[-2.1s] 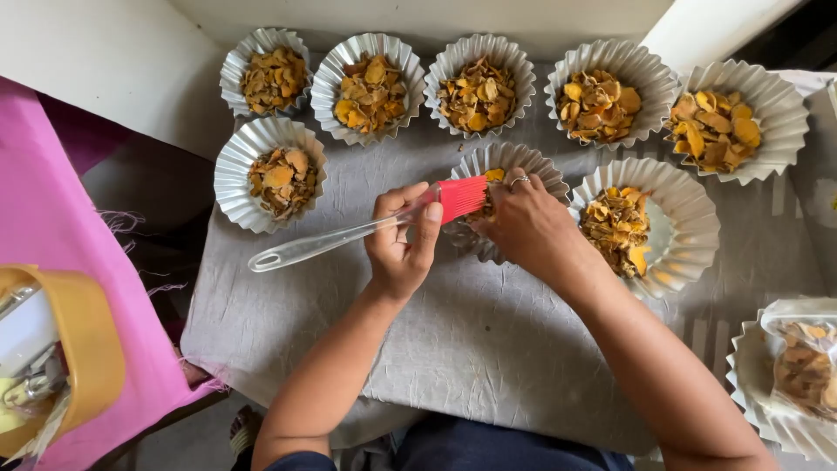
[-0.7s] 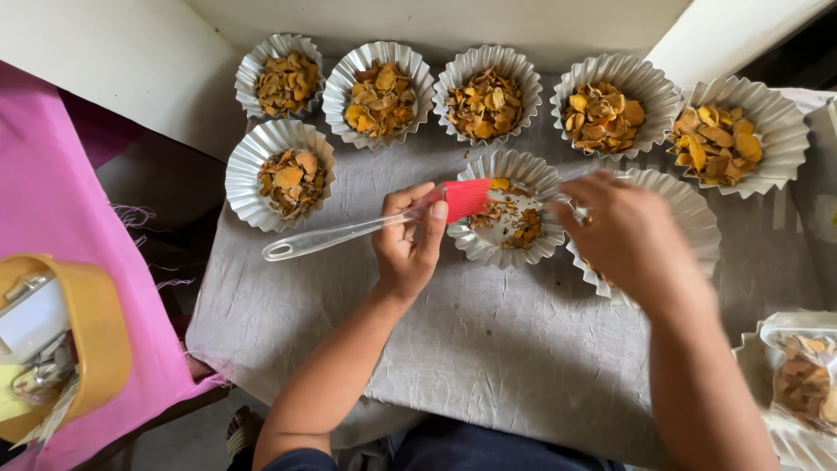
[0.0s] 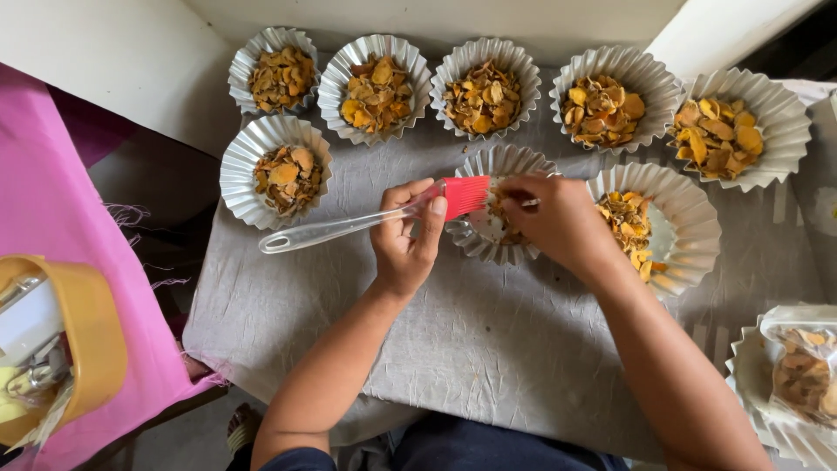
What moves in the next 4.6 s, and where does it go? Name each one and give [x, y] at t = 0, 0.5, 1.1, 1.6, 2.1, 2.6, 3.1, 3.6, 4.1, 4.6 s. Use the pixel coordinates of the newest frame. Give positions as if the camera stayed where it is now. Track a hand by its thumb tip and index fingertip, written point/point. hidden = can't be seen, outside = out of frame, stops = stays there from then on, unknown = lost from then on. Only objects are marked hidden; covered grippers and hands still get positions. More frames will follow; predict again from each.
red silicone brush with clear handle: [382, 218] [395, 229] [394, 216] [389, 200] [391, 196] [386, 210] [429, 239] [400, 219] [385, 199] [381, 197]
left hand: [442, 203]/[431, 184] [453, 215]/[440, 194] [452, 208]/[443, 187] [442, 191]/[436, 176] [443, 190]/[435, 176] [443, 199]/[434, 182] [486, 227]/[477, 209] [456, 211]/[447, 190] [427, 189]/[420, 176] [422, 186]/[415, 172]
right hand: [508, 205]/[502, 188] [523, 189]/[517, 179] [632, 219]/[623, 218] [519, 251]/[520, 228] [496, 231]/[494, 203] [512, 213]/[510, 197] [531, 199]/[525, 192] [618, 205]/[620, 202] [490, 210]/[502, 211] [506, 211]/[505, 215]

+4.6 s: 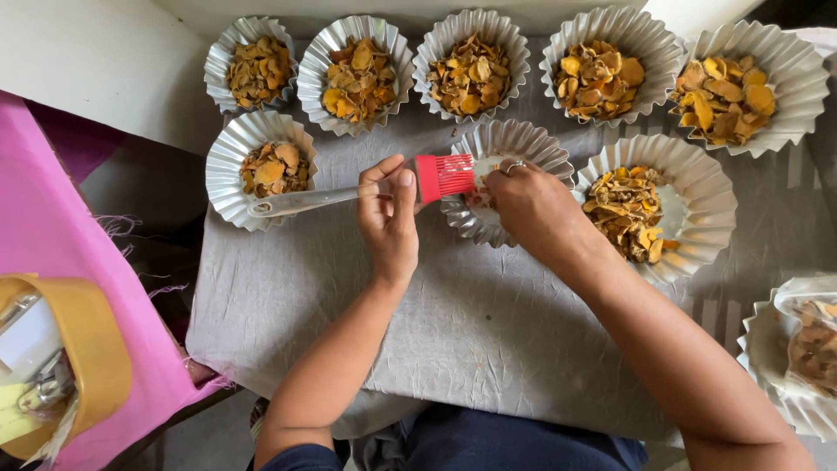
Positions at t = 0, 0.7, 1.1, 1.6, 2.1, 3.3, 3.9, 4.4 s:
red silicone brush with clear handle: [366, 191] [373, 218] [367, 210] [368, 191] [370, 192] [368, 196] [375, 209] [384, 200]
left hand: [407, 177]/[401, 162] [437, 204]/[428, 184] [426, 199]/[419, 177] [416, 178]/[411, 157] [421, 181]/[414, 158] [416, 184]/[410, 162] [433, 194]/[428, 172] [432, 194]/[431, 168]
right hand: [501, 195]/[501, 199] [533, 176]/[522, 168] [634, 175]/[628, 152] [500, 204]/[501, 177] [500, 193]/[502, 182] [495, 192]/[493, 179] [532, 189]/[525, 177] [594, 179]/[582, 184]

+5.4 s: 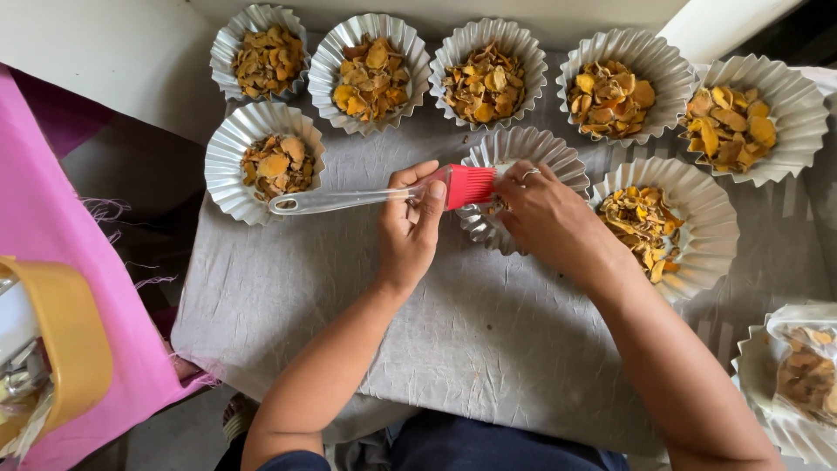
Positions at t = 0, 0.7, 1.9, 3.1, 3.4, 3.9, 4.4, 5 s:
red silicone brush with clear handle: [387, 195] [398, 246] [430, 68] [435, 81] stops
fluted metal tin: [522, 190] [522, 190] [522, 190] [466, 209] [426, 188] [419, 188] stops
fluted metal tin: [662, 228] [662, 228] [662, 228] [673, 233] [681, 228] [641, 243] [602, 245] [574, 232]
left hand: [440, 184]/[437, 164] [459, 229]/[450, 205] [410, 85]/[419, 86] [456, 263]/[461, 263] [424, 249]/[427, 242] [520, 312]/[534, 285] [544, 289]/[546, 286] [523, 276]/[530, 273]
right hand: [499, 214]/[501, 201] [525, 189]/[524, 180] [734, 192]/[709, 165] [694, 248]/[680, 196] [602, 294]/[620, 284] [716, 321]/[712, 295] outside unknown

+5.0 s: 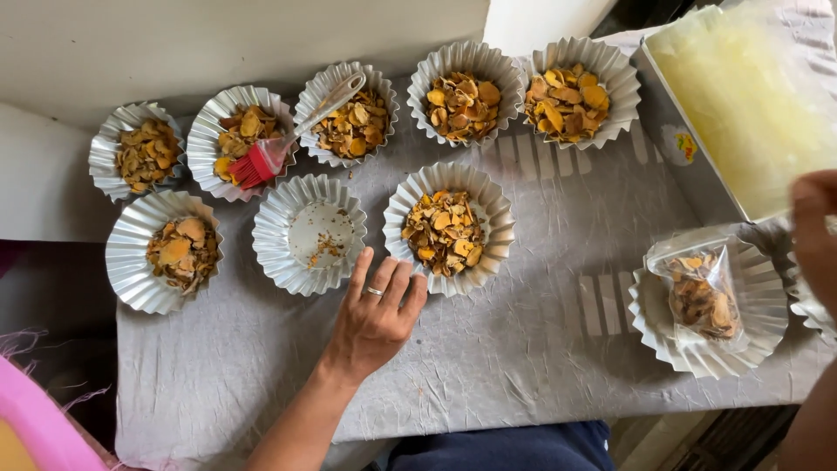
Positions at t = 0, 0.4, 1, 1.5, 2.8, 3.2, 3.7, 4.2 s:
clear plastic zip bag: hidden [719, 152] [505, 292] [453, 212] [492, 222] [430, 174] [416, 156] [400, 187]
left hand: [414, 282]/[418, 278] [422, 300]/[430, 269] [511, 299]/[474, 243] [383, 267]/[402, 248] [428, 284]/[436, 224] [366, 231]/[362, 181] [337, 224]/[346, 159] [304, 232]/[334, 244]

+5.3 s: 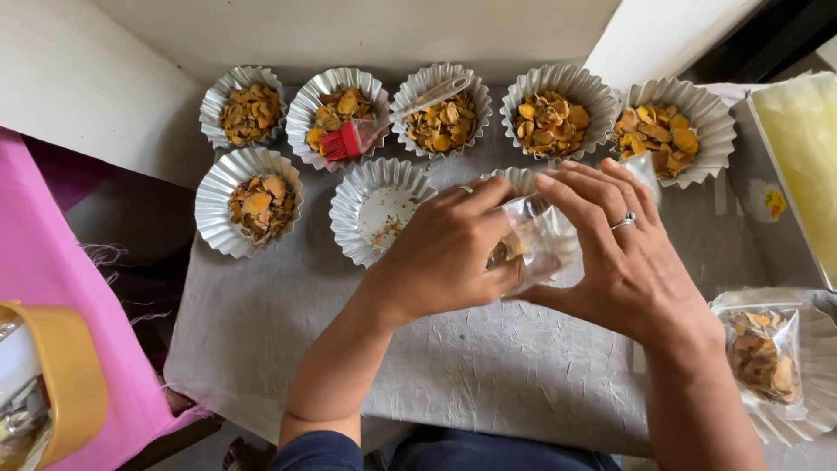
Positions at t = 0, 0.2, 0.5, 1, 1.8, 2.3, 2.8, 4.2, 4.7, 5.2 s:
clear plastic zip bag: [569, 225] [579, 217] [625, 212] [613, 211] [615, 213] [623, 218] [595, 210] [610, 217] [588, 218] [580, 214]
bunch of dried turmeric slices: [506, 239] [506, 239] [506, 239] [523, 234] [524, 227] [526, 233] [527, 233] [529, 228] [526, 228] [517, 223]
left hand: [550, 274]/[524, 229] [554, 266]/[530, 228] [515, 241]/[512, 209] [489, 231]/[510, 228] [490, 231]/[512, 209] [492, 221]/[508, 228] [520, 210]/[521, 193] [488, 244]/[510, 223] [484, 229]/[506, 232] [529, 234]/[536, 208]
right hand: [512, 295]/[543, 184] [523, 276]/[557, 187] [581, 261]/[612, 170] [569, 257]/[585, 184] [555, 260]/[574, 183] [561, 263]/[585, 185] [535, 259]/[564, 174] [591, 263]/[613, 174] [569, 266]/[589, 177] [554, 264]/[577, 172]

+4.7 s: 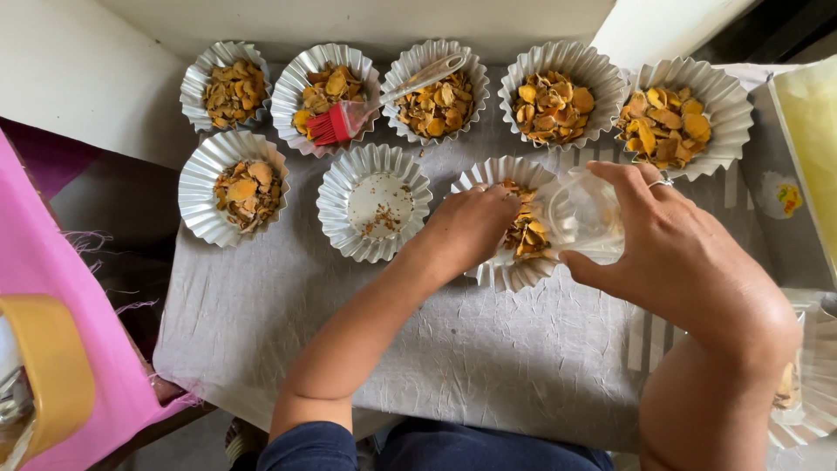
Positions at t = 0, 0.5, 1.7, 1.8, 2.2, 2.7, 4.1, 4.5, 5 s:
clear plastic zip bag: [588, 213] [580, 210] [573, 224] [571, 225] [571, 229] [589, 219] [585, 217] stops
bunch of dried turmeric slices: [523, 220] [508, 224] [512, 226] [512, 226] [512, 226] [512, 226] [514, 227] [537, 226] [584, 216]
left hand: [480, 220]/[502, 223] [522, 234]/[531, 206] [483, 362]/[499, 367] [468, 365]/[484, 362] [487, 334]/[500, 336] [496, 234]/[501, 220] [491, 222]/[520, 214] [517, 227]/[540, 200] [572, 201]/[563, 192]
right hand: [566, 265]/[592, 169] [550, 263]/[579, 163] [559, 280]/[573, 174] [558, 284]/[574, 175] [559, 286]/[575, 173] [574, 275]/[599, 170] [572, 270]/[607, 165] [559, 265]/[592, 160] [551, 264]/[585, 164]

